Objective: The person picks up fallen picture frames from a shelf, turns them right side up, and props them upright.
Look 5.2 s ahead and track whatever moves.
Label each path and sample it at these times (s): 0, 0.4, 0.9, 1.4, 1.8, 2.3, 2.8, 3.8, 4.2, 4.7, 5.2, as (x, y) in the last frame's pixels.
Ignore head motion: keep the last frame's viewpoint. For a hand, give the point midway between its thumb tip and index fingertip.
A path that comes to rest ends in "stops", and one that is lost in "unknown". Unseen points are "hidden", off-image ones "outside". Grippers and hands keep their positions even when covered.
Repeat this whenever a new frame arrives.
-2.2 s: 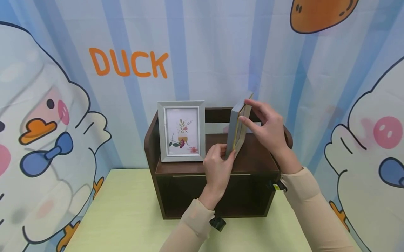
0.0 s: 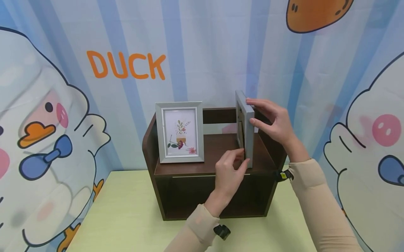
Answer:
gold picture frame with leaf print: (245, 130) (245, 130) (246, 129) (246, 129) (244, 130) (242, 130) (240, 130) (237, 131) stops
left hand: (243, 152) (241, 154) (242, 154) (240, 154) (235, 154) (224, 152) (217, 150) (215, 152) (216, 150) (229, 136) (235, 134)
right hand: (245, 113) (246, 113) (247, 112) (247, 112) (244, 113) (241, 113) (236, 115) (227, 116) (232, 109) (235, 112) (230, 117)

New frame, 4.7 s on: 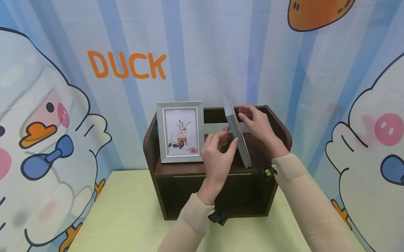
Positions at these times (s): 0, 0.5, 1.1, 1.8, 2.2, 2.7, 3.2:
left hand: (230, 135) (236, 133) (230, 132) (222, 129) (218, 130) stops
right hand: (236, 112) (231, 117) (232, 117) (244, 117) (249, 120) (253, 126) (254, 136)

